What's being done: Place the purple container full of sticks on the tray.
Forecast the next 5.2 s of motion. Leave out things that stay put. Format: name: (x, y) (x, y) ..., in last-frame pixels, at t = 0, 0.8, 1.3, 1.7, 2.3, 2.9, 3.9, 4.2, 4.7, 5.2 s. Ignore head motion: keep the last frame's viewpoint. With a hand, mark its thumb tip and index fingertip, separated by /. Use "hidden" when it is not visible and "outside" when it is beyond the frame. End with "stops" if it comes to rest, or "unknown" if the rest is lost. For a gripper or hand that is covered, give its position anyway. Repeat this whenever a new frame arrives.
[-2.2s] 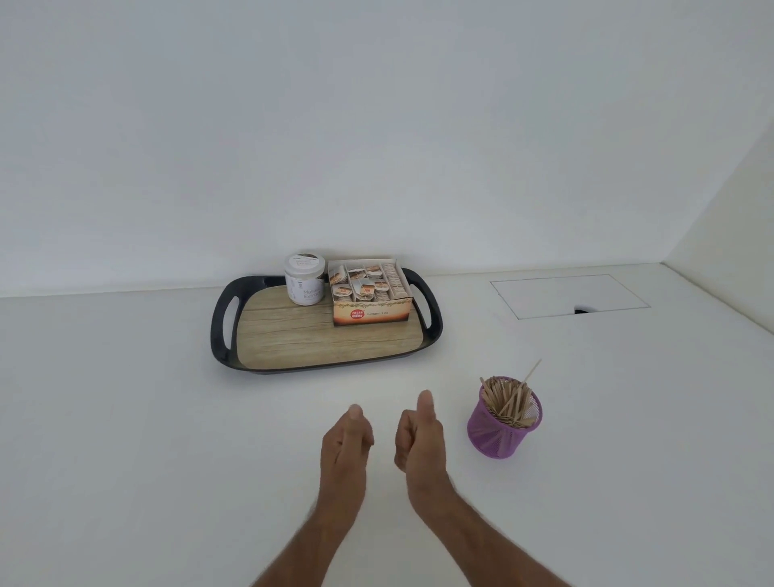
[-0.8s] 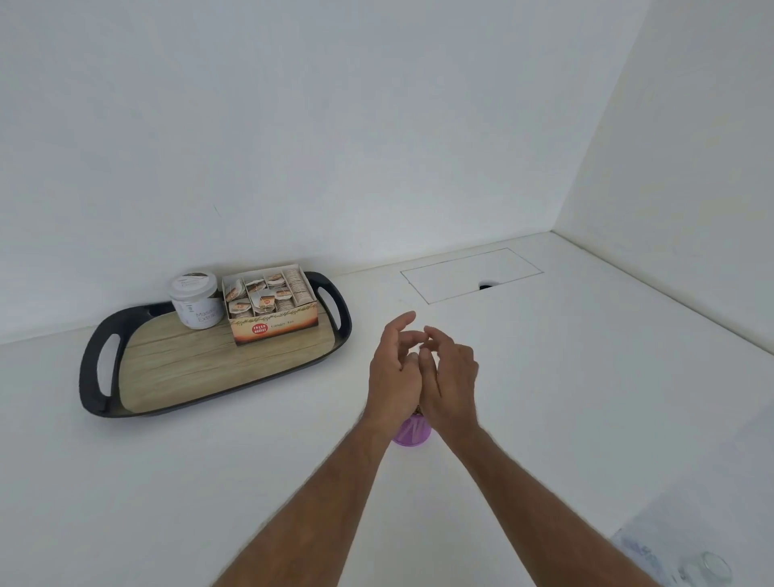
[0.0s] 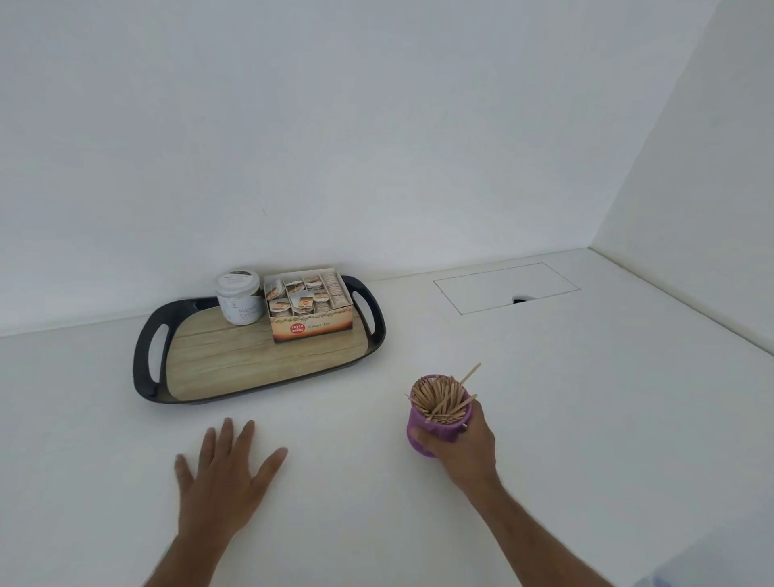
purple container of wooden sticks: (438, 416) (430, 412) (426, 413) (428, 411) (428, 410) (426, 412) (437, 414) (434, 413) (415, 423) (421, 411)
thin wooden stick: (467, 376) (228, 406) (228, 406) (225, 392) (249, 427) (283, 444) hidden hidden hidden hidden
left hand: (277, 452)/(246, 425) (272, 462)/(240, 424) (272, 456)/(243, 442) (259, 422)/(258, 393) (273, 426)/(271, 430) (304, 434)/(309, 436) (428, 390)/(436, 389) (418, 400)/(418, 371) (262, 466)/(226, 425) (258, 466)/(224, 424)
right hand: (413, 438)/(442, 402) (407, 435)/(443, 390) (405, 437)/(441, 391) (406, 442)/(438, 401) (406, 442)/(436, 401) (404, 443)/(433, 402) (401, 440)/(432, 395) (402, 438)/(433, 393) (396, 452)/(427, 407) (400, 446)/(429, 405)

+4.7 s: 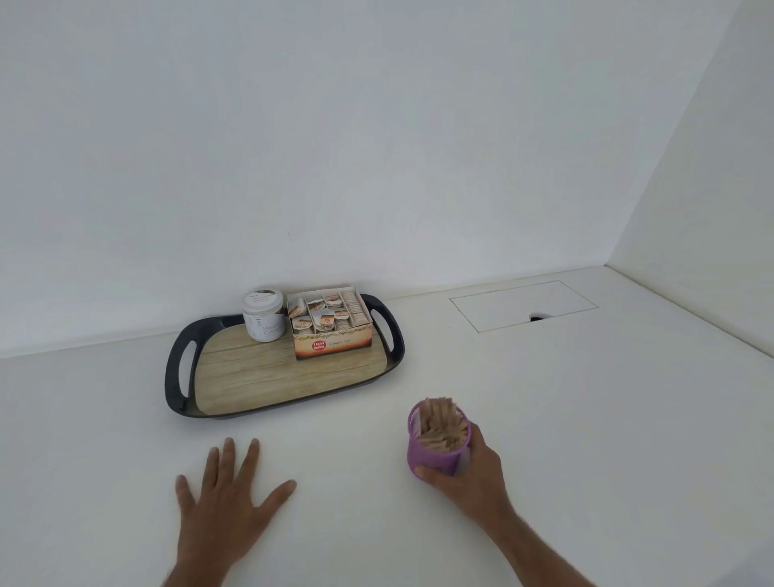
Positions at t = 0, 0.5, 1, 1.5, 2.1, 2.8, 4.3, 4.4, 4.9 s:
purple container of wooden sticks: (438, 441) (444, 428) (455, 425) (438, 446) (452, 434) (447, 434) (465, 430) (465, 433) (462, 440)
right hand: (419, 470)/(449, 425) (422, 464)/(450, 423) (431, 460)/(460, 418) (422, 483)/(444, 432) (435, 471)/(461, 416) (425, 469)/(448, 419) (429, 461)/(476, 415) (430, 468)/(470, 414) (444, 472)/(470, 411)

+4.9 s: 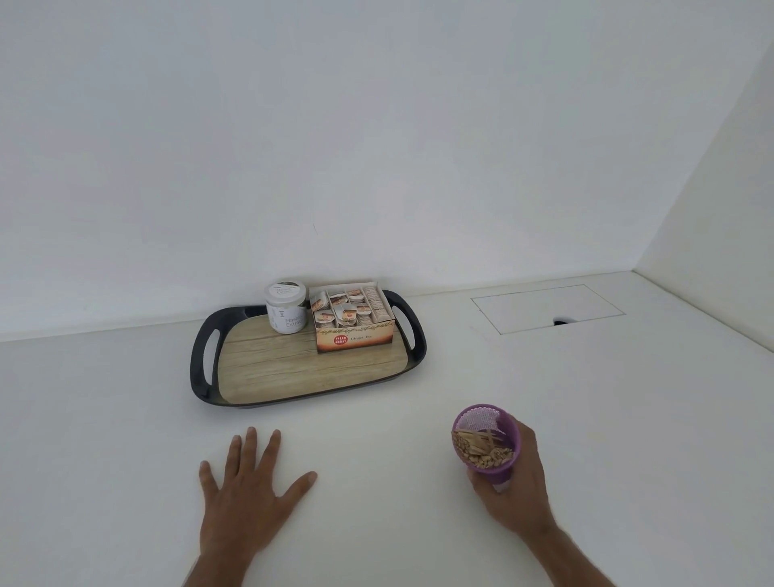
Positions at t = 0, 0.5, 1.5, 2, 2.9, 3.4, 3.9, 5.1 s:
purple container of wooden sticks: (486, 443) (476, 437) (473, 443) (476, 451) (472, 448) (471, 448) (477, 442) (481, 439)
right hand: (467, 475)/(495, 415) (449, 467)/(486, 412) (452, 473)/(481, 424) (459, 480)/(484, 428) (459, 476)/(485, 425) (455, 481)/(478, 428) (452, 475)/(481, 422) (450, 469)/(489, 430)

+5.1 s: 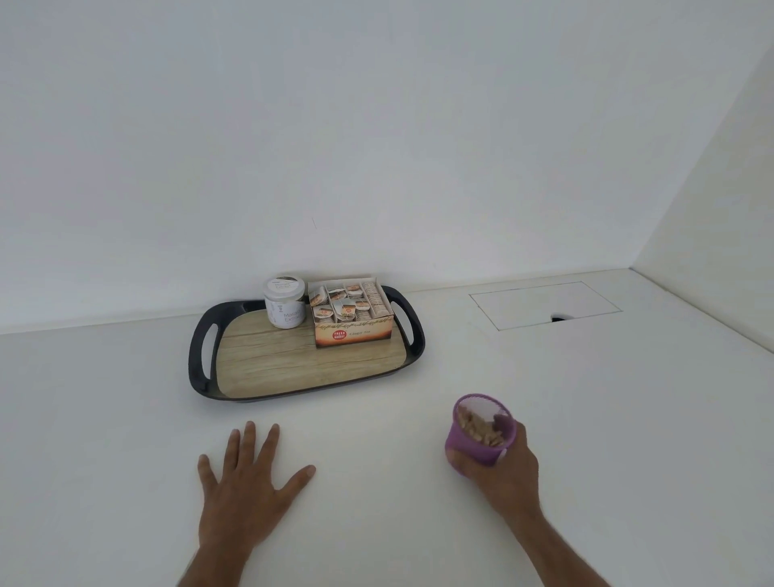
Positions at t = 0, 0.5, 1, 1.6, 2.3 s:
purple container of wooden sticks: (479, 433) (471, 434) (465, 437) (334, 375) (245, 308)
left hand: (305, 467)/(270, 426) (306, 467)/(272, 427) (305, 467)/(270, 426) (240, 441)/(215, 423) (213, 410)/(180, 378)
right hand: (448, 463)/(487, 424) (445, 464)/(479, 425) (438, 469)/(470, 429) (306, 407)/(333, 360) (223, 328)/(251, 297)

